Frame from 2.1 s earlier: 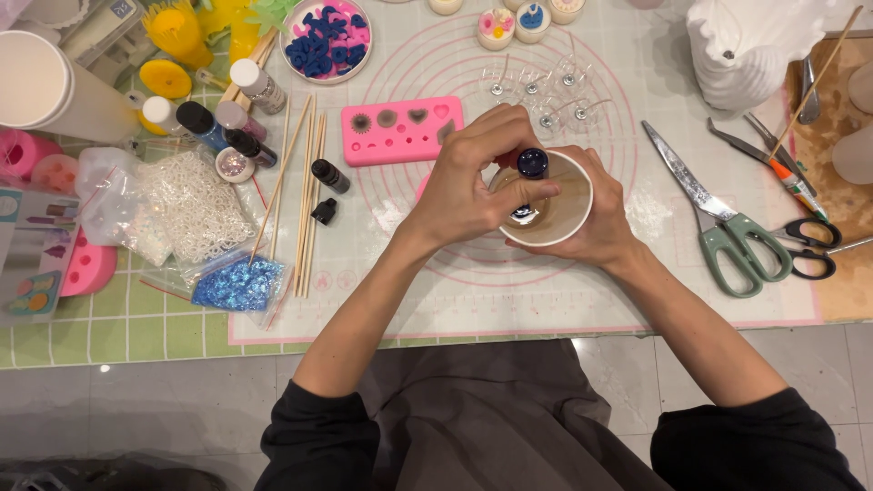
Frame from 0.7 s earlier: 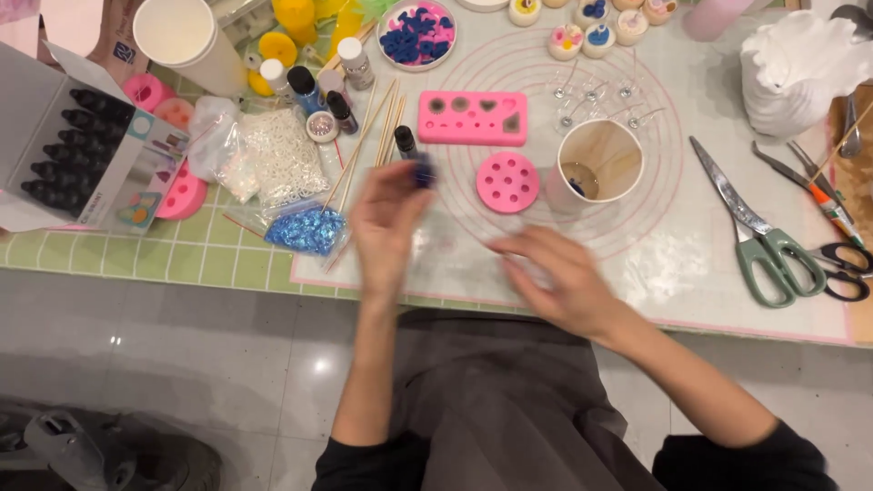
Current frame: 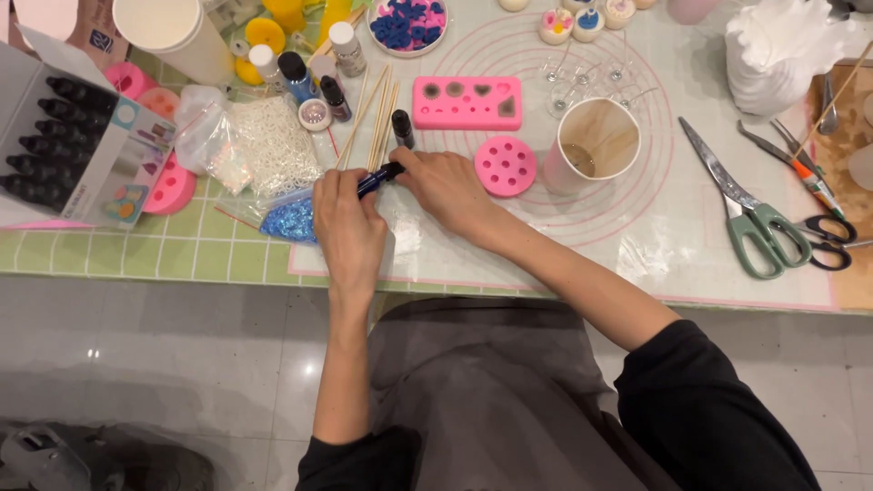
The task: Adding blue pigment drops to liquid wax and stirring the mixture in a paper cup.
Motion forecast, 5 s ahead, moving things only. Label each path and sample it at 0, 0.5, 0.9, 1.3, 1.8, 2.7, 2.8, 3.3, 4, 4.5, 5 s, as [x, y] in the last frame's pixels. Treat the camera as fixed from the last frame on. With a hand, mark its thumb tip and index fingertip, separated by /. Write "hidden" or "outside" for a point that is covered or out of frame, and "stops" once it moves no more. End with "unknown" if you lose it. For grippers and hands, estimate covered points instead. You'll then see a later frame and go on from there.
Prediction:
blue pigment bottle: [371, 183] [401, 195] [415, 185] [504, 123] [583, 102] [335, 92] [315, 110] [311, 134] [315, 132] [330, 131] [346, 131]
black bottle cap: [391, 170] [424, 188] [428, 183] [516, 123] [600, 86] [299, 74] [301, 103] [306, 127] [303, 121] [316, 121] [332, 121]
left hand: [368, 197]/[363, 174] [390, 187]/[408, 195] [405, 182]/[419, 173] [463, 125]/[493, 112] [543, 121]/[548, 92] [334, 116]/[305, 95] [328, 130]/[302, 110] [328, 143]/[304, 120] [313, 122]/[291, 102] [331, 127]/[317, 110] [354, 150]/[347, 149]
right hand: [398, 179]/[399, 161] [432, 201]/[424, 178] [432, 181]/[456, 178] [502, 147]/[509, 82] [571, 101]/[600, 68] [796, 101]/[793, 107] [780, 106]/[773, 109] [707, 132]/[704, 133] [674, 140]/[666, 134] [641, 146]/[633, 140] [657, 178]/[620, 130]

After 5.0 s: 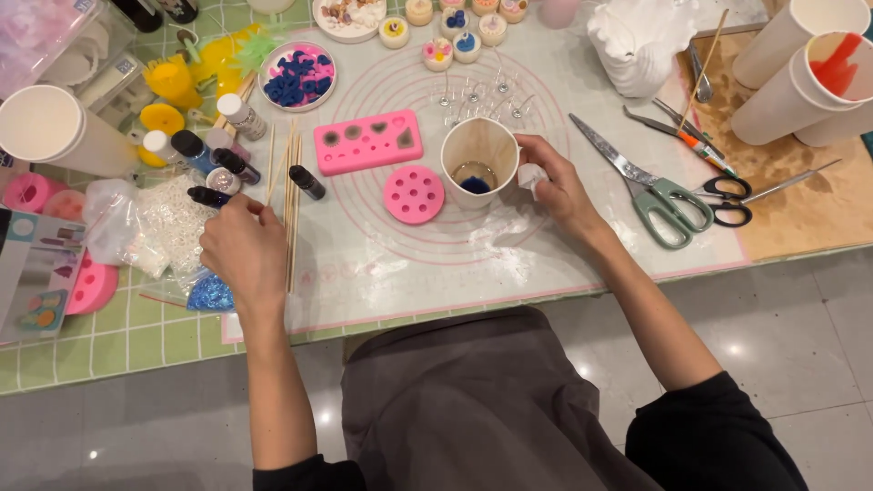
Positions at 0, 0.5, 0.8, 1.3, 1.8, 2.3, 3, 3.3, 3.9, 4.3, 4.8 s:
white paper cup: [479, 160] [481, 172] [482, 189] [490, 201] stops
wooden stirring skewer: [269, 184] [233, 107] [327, 119] [401, 229] [435, 179] [444, 182] [452, 182] [437, 182] [449, 181] [451, 190] [463, 190]
left hand: [260, 214]/[254, 214] [310, 163]/[311, 162] [362, 153]/[370, 151] [453, 206]/[444, 198] [459, 189]/[455, 192] [444, 176]/[446, 192] [458, 179]/[456, 189] [452, 174]/[451, 181] [460, 179]/[459, 188] [455, 176]/[454, 189] [463, 181]/[463, 190]
right hand: [537, 185]/[509, 141] [477, 216]/[481, 148] [478, 230]/[480, 162] [477, 233]/[483, 173] stops

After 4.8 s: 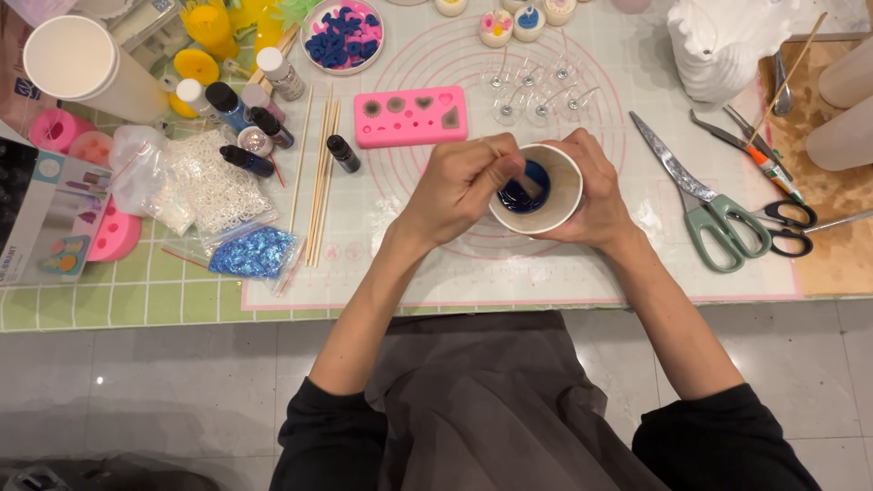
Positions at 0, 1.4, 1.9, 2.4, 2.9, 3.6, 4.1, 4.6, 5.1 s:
wooden stirring skewer: [513, 170] [510, 157] [509, 158] [517, 161] [521, 158] [518, 154] [521, 150] [526, 154] [517, 149]
left hand: [515, 161]/[512, 170] [529, 156]/[521, 162] [526, 161]/[517, 166] [529, 163]/[519, 171] [531, 154]/[524, 162] [532, 145]/[528, 152] [538, 148]/[532, 154] [537, 146]/[530, 158] [525, 140]/[519, 153]
right hand: [515, 215]/[537, 150] [518, 216]/[541, 148] [516, 219]/[538, 152] [514, 218]/[537, 154] [516, 215]/[539, 148] [533, 222]/[546, 165] [515, 222]/[540, 155] stops

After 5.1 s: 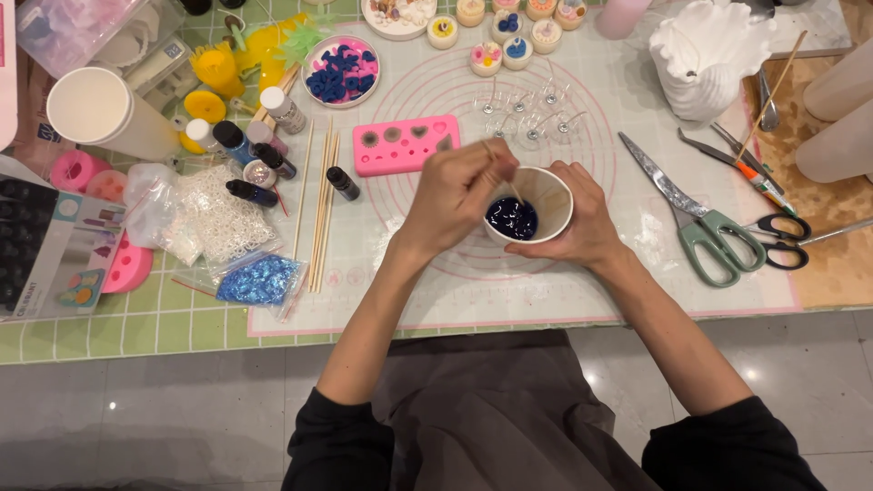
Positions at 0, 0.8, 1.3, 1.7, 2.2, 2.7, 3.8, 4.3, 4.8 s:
wooden stirring skewer: [506, 176] [493, 163] [508, 157] [516, 170] [514, 178] [508, 181] [503, 176] [488, 167] [483, 154]
left hand: [513, 167]/[508, 179] [508, 156]/[507, 167] [524, 147]/[516, 160] [527, 153]/[521, 169] [525, 147]/[518, 165] [521, 155]/[517, 168] [515, 164]/[512, 172] [496, 176]/[483, 130] [275, 206]/[267, 184]
right hand: [509, 249]/[534, 184] [512, 237]/[541, 179] [514, 235]/[540, 178] [513, 238]/[540, 178] [512, 245]/[531, 171] [510, 242]/[535, 185] [507, 244]/[531, 186] [511, 246]/[530, 175] [611, 172]/[607, 140]

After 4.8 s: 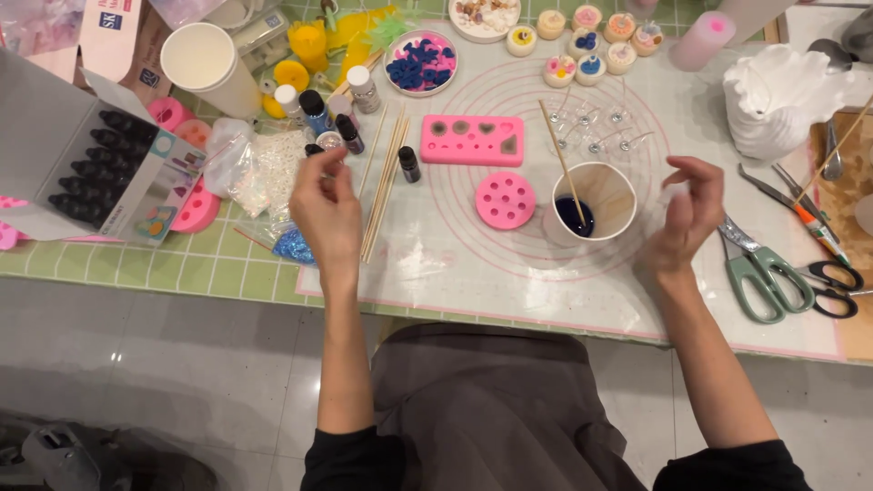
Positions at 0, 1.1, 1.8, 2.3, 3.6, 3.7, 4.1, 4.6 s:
purple-labelled pigment bottle: [411, 168] [410, 168] [530, 176] [542, 161] [587, 171] stops
black bottle cap: [405, 154] [406, 157] [577, 168] [590, 149] [655, 160] [651, 164] [645, 168] [644, 170]
small crumpled white tissue: [674, 195] hidden [626, 192] [652, 188] [681, 198] [678, 200] [674, 201] [672, 204]
left hand: [351, 175]/[349, 153] [418, 182]/[398, 138] [546, 193]/[538, 156] [564, 177]/[566, 145] [611, 197]/[591, 175] [613, 196]/[590, 177] [611, 196]/[586, 181] [609, 194]/[582, 182]
right hand: [680, 193]/[676, 165] [486, 274]/[479, 256] [572, 182]/[577, 155] [602, 167]/[581, 145] [654, 168]/[662, 150] [649, 174]/[657, 156] [643, 178]/[650, 161] [642, 179]/[649, 163]

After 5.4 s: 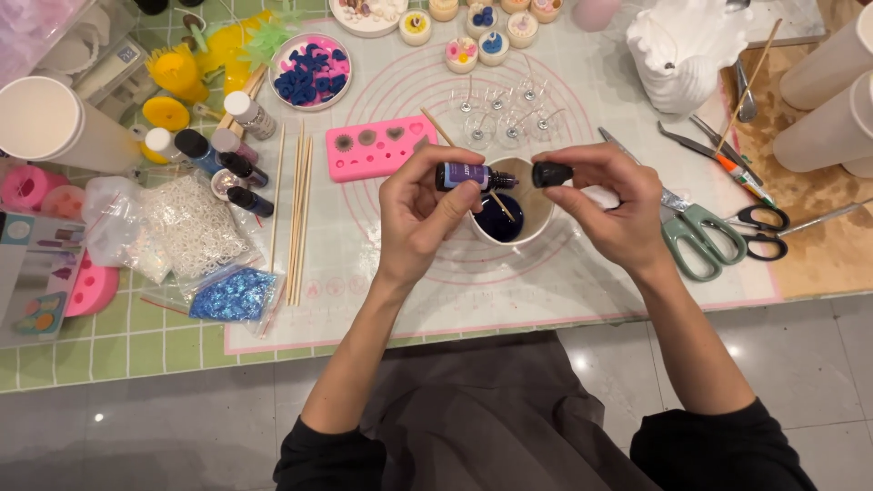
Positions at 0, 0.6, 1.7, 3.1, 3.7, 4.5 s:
white paper cup: [513, 203] [513, 203] [513, 203] [501, 143] [494, 159] [494, 171]
purple-labelled pigment bottle: [467, 176] [447, 212] [295, 172] [317, 181] stops
black bottle cap: [550, 173] [500, 204] [290, 158] [306, 171] stops
wooden stirring skewer: [461, 158] [461, 158] [461, 158] [465, 132] [466, 147] [477, 146]
small crumpled white tissue: [597, 198] hidden [553, 217] hidden hidden hidden
left hand: [476, 188]/[476, 162] [462, 225]/[460, 195] [304, 189]/[266, 138] [460, 92]/[461, 125] [475, 130]/[467, 140] [478, 138]/[472, 146]
right hand: [552, 189]/[557, 153] [534, 199]/[508, 155] [508, 254]/[535, 133] [484, 191]/[501, 113] [479, 196]/[499, 118] [487, 211]/[493, 132]

